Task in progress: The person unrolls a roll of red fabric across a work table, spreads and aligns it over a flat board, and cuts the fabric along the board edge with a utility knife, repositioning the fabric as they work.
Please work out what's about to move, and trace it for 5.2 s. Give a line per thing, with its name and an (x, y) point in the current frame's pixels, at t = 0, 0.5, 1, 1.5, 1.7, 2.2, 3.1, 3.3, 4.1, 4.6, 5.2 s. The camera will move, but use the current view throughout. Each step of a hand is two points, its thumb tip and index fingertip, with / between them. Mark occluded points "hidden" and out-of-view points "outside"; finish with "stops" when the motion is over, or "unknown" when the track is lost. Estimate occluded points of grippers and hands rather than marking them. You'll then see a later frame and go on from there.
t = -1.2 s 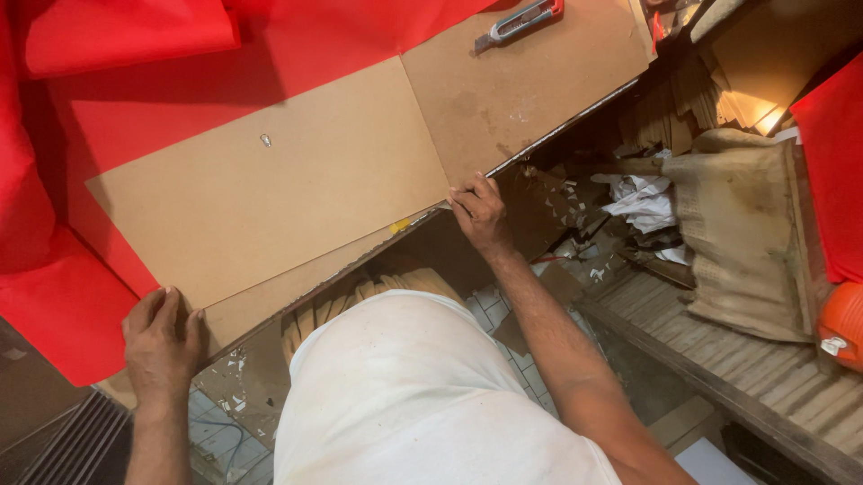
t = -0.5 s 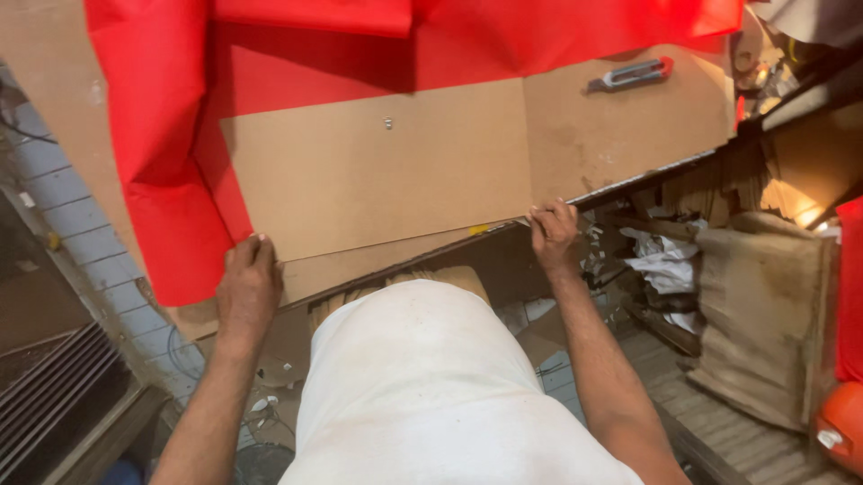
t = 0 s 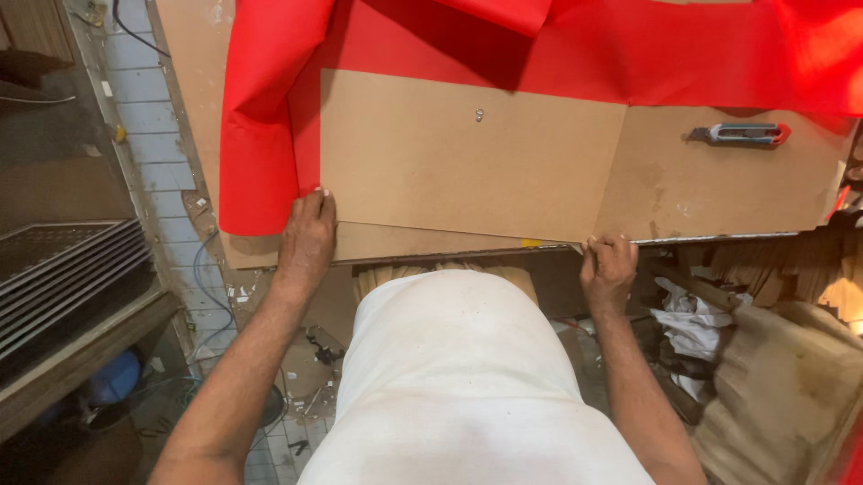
grey and red utility knife: (742, 135) (742, 135) (726, 127) (608, 110) (474, 88) (351, 51) (405, 65) (428, 67) (354, 51) (405, 62) (581, 93)
left hand: (329, 214)/(328, 191) (336, 223)/(332, 203) (371, 193)/(328, 172) (355, 178)/(338, 119) (345, 182)/(331, 102) (357, 183)/(340, 104) (353, 166)/(341, 97) (352, 163)/(343, 95) (353, 169)/(343, 100) (351, 174)/(342, 100) (349, 163)/(344, 98)
right hand: (584, 242)/(589, 242) (597, 243)/(602, 244) (730, 136)/(743, 103) (595, 124)/(587, 102) (466, 96)/(441, 67) (340, 64)/(334, 52) (403, 72)/(373, 60) (424, 75)/(397, 62) (350, 57)/(323, 49) (412, 63)/(380, 57) (588, 93)/(553, 81)

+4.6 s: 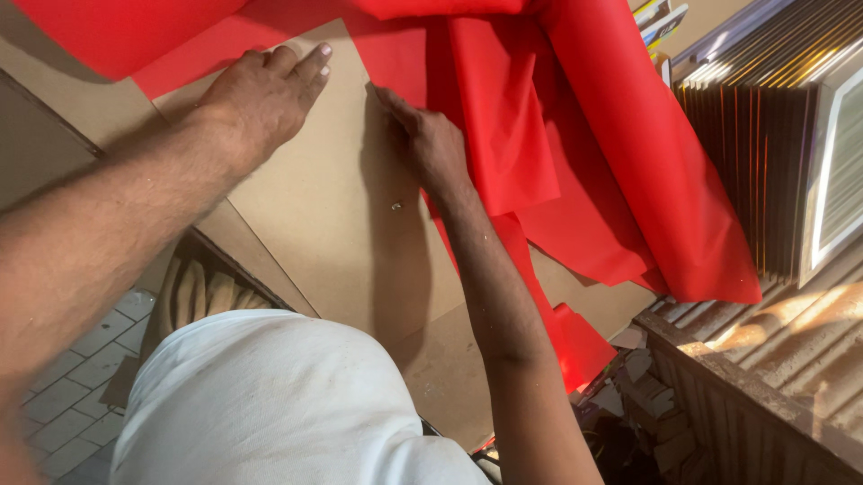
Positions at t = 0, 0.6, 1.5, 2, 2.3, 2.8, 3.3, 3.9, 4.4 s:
grey and red utility knife: (387, 109) (453, 266) (486, 327) (330, 339) (178, 212) hidden hidden hidden (94, 127)
left hand: (243, 121)/(317, 68) (255, 113)/(321, 70) (272, 93)/(329, 53) (260, 134)/(344, 127) (304, 138)/(348, 134) (281, 130)/(343, 140) (273, 120)/(349, 140) (276, 117)/(350, 142) (289, 122)/(346, 144)
right hand: (395, 125)/(382, 90) (455, 274)/(449, 246) (482, 334)/(491, 310) (324, 331)/(349, 324) (170, 215)/(215, 200) (263, 32)/(325, 44) (295, 21)/(354, 25) (214, 31)/(266, 46) (62, 135)/(127, 129)

